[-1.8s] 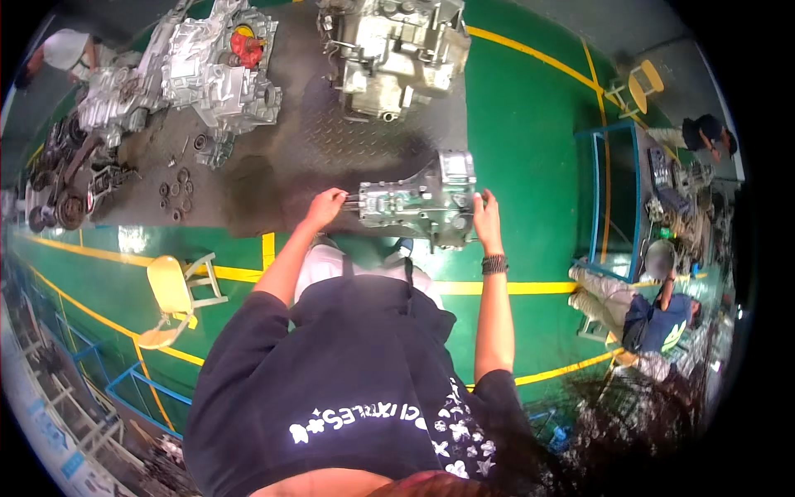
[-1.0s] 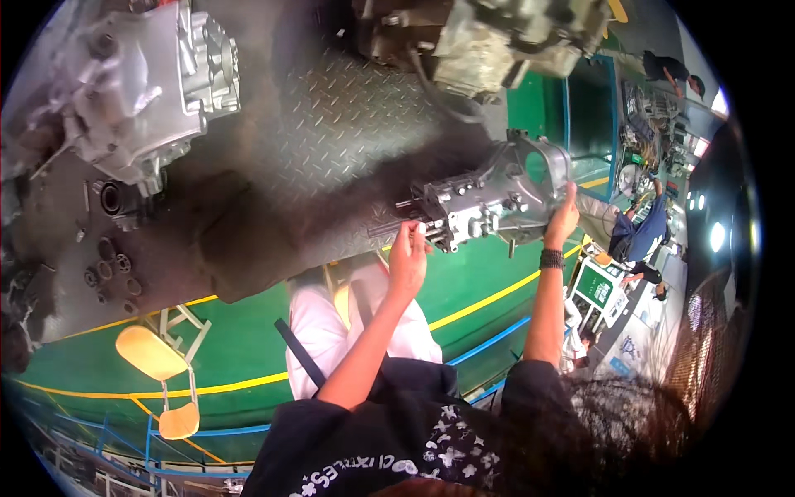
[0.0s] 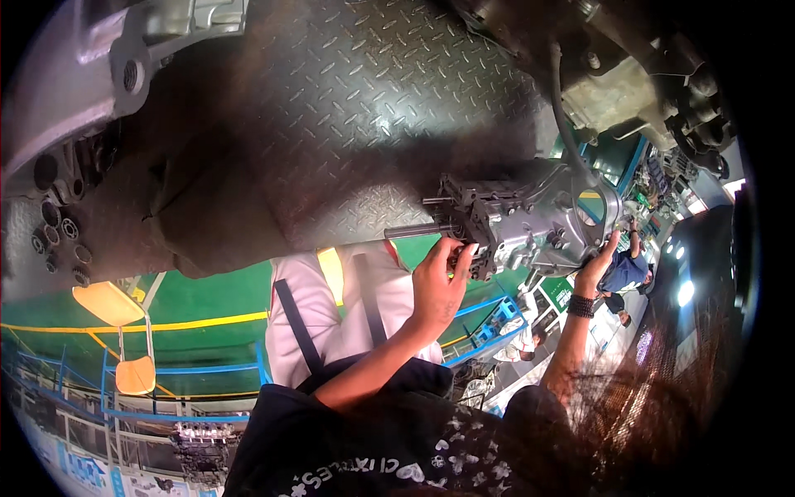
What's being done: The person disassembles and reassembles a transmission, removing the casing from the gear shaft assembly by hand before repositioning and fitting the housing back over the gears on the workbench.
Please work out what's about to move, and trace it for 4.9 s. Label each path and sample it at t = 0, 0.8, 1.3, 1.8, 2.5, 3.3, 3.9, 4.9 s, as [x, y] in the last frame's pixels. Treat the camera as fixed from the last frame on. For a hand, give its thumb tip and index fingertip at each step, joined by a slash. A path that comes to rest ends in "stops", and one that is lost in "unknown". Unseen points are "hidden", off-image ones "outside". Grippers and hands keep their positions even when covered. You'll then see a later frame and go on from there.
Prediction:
left hand: [472, 245]/[463, 250] [464, 239]/[456, 251] [464, 235]/[450, 254] [458, 240]/[444, 256] [452, 251]/[440, 259] [452, 251]/[440, 258] [425, 242]/[417, 248] [528, 213]/[511, 180]
right hand: [617, 234]/[606, 222] [611, 232]/[603, 222] [612, 227]/[602, 222] [607, 236]/[589, 228] [570, 159]/[576, 164] [571, 160]/[580, 151] [574, 161]/[565, 154] [589, 228]/[566, 217]

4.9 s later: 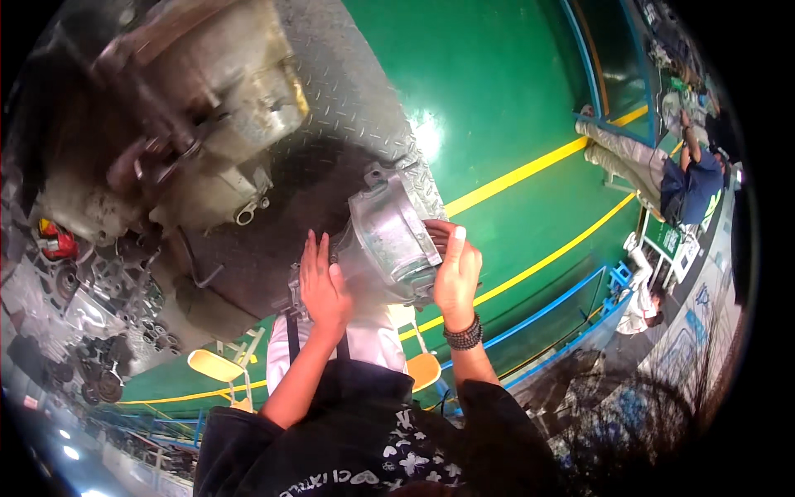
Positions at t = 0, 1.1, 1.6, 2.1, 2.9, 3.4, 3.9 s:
silver transmission casing half with shift rods: [370, 255] [359, 251] [361, 257] [375, 254] [294, 293] [304, 297] [306, 297]
left hand: [335, 260]/[325, 232] [322, 244]/[310, 216] [326, 242]/[312, 215] [323, 248]/[311, 222] [288, 279]/[269, 269] [304, 282]/[280, 265] [305, 278]/[282, 263]
right hand: [460, 224]/[431, 223] [391, 169]/[401, 187] [393, 167]/[403, 184] [422, 180]/[421, 171] [398, 252]/[386, 232] [389, 256]/[379, 238] [378, 255]/[375, 243]

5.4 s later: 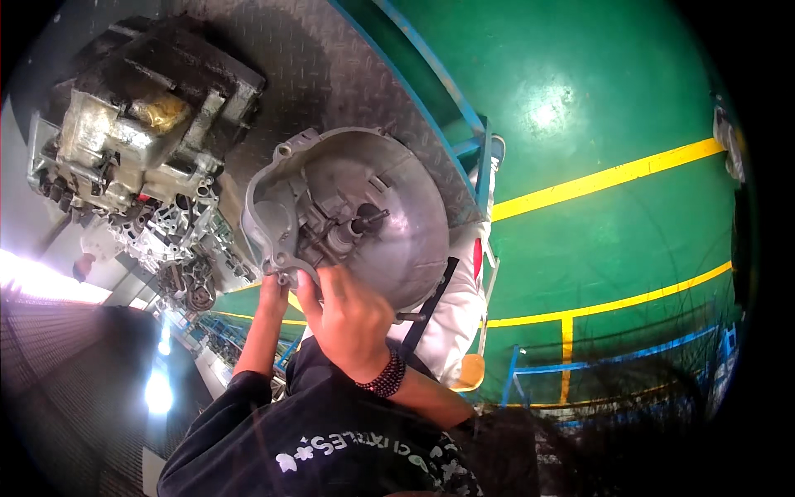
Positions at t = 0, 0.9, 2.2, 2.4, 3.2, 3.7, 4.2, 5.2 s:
silver transmission casing half with shift rods: [288, 239] [285, 230] [302, 250] [296, 252] [278, 344] [350, 383] [285, 365] [254, 285]
left hand: [277, 257]/[286, 250] [268, 260]/[281, 259] [293, 244]/[290, 256] [290, 243]/[288, 256] [280, 306]/[277, 320] [321, 325]/[315, 331] [289, 318]/[291, 326] [301, 289]/[314, 295]
right hand: [302, 274]/[322, 274] [301, 271]/[320, 278] [346, 238]/[367, 246] [360, 224]/[384, 233] [430, 416]/[422, 403] [490, 469]/[493, 440] [359, 431]/[401, 406] [227, 275]/[236, 260]

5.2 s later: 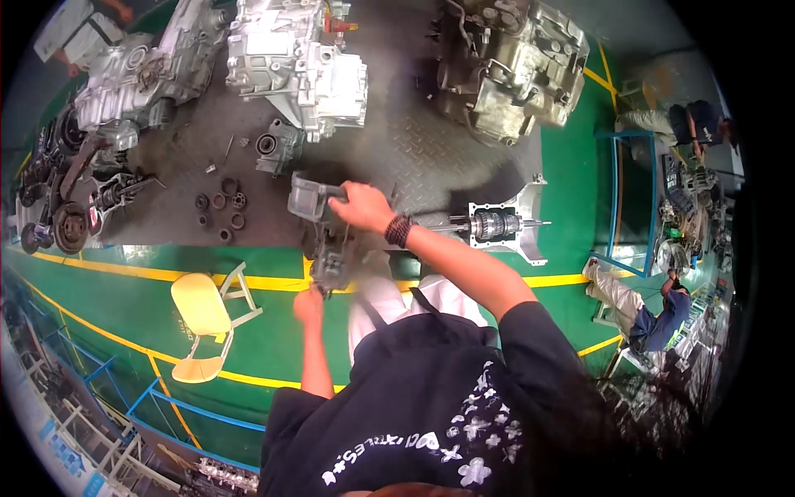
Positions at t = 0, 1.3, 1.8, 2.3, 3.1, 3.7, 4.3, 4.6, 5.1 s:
silver transmission casing half with shift rods: [325, 236] [359, 196] stops
left hand: [313, 278]/[312, 293] [367, 268]/[356, 254] [436, 235]/[421, 229] [429, 234]/[423, 232] [481, 239]/[480, 213] [478, 242]/[479, 216] [477, 241]/[478, 211] [478, 239]/[467, 216] [476, 241]/[466, 219]
right hand: [331, 199]/[347, 192] [529, 223]/[536, 208] [526, 228]/[526, 228] [524, 232]/[526, 229] [490, 238]/[487, 209] [498, 238]/[496, 210] [514, 233]/[517, 209] [520, 229]/[519, 217] [525, 226]/[524, 222]

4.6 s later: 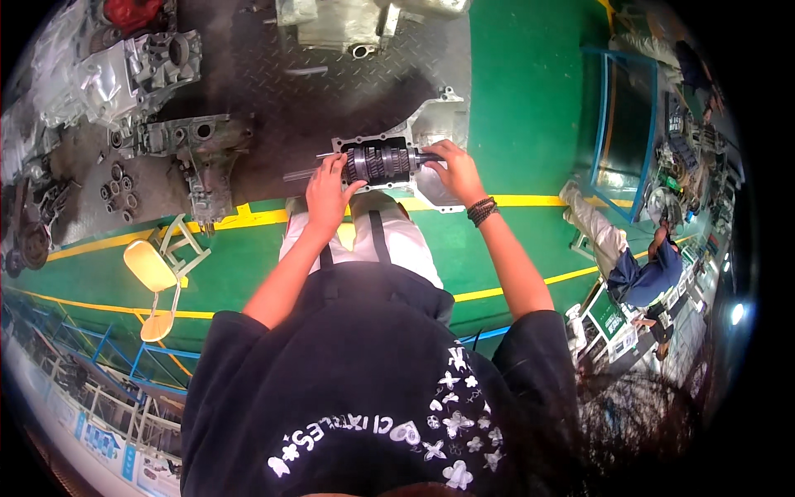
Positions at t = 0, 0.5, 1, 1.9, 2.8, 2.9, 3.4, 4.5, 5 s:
left hand: [362, 179]/[344, 152] [361, 182]/[343, 155] [363, 182]/[342, 154] [396, 139]/[393, 110] [391, 130]/[383, 122] [396, 128]/[387, 121] [295, 137]/[301, 136] [329, 176]/[326, 169] [329, 173]/[326, 165]
right hand: [427, 161]/[426, 146] [436, 157]/[440, 149] [457, 149]/[454, 147] [452, 133]/[434, 137] [469, 145]/[433, 144] [469, 146]/[436, 141] [366, 153]/[374, 128] [355, 176]/[348, 155] [355, 174]/[348, 150]

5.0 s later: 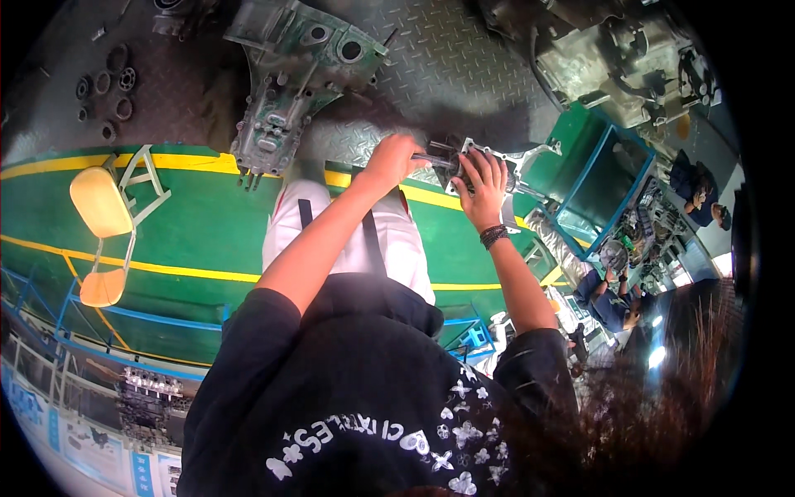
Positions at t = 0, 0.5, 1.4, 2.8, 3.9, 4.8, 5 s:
steel gear shaft assembly: [475, 171] [472, 170] [475, 168] [458, 169] [459, 168] [450, 169] [452, 168]
left hand: [429, 163]/[421, 150] [432, 162]/[425, 148] [434, 151]/[408, 153] [397, 137]/[370, 148] [420, 156]/[397, 155] [409, 169]/[390, 159] [413, 161]/[392, 149]
right hand: [457, 175]/[464, 152] [450, 170]/[467, 148] [547, 181]/[534, 178] [531, 174]/[527, 186] [473, 200]/[494, 182] [472, 204]/[484, 182] [470, 204]/[483, 183]

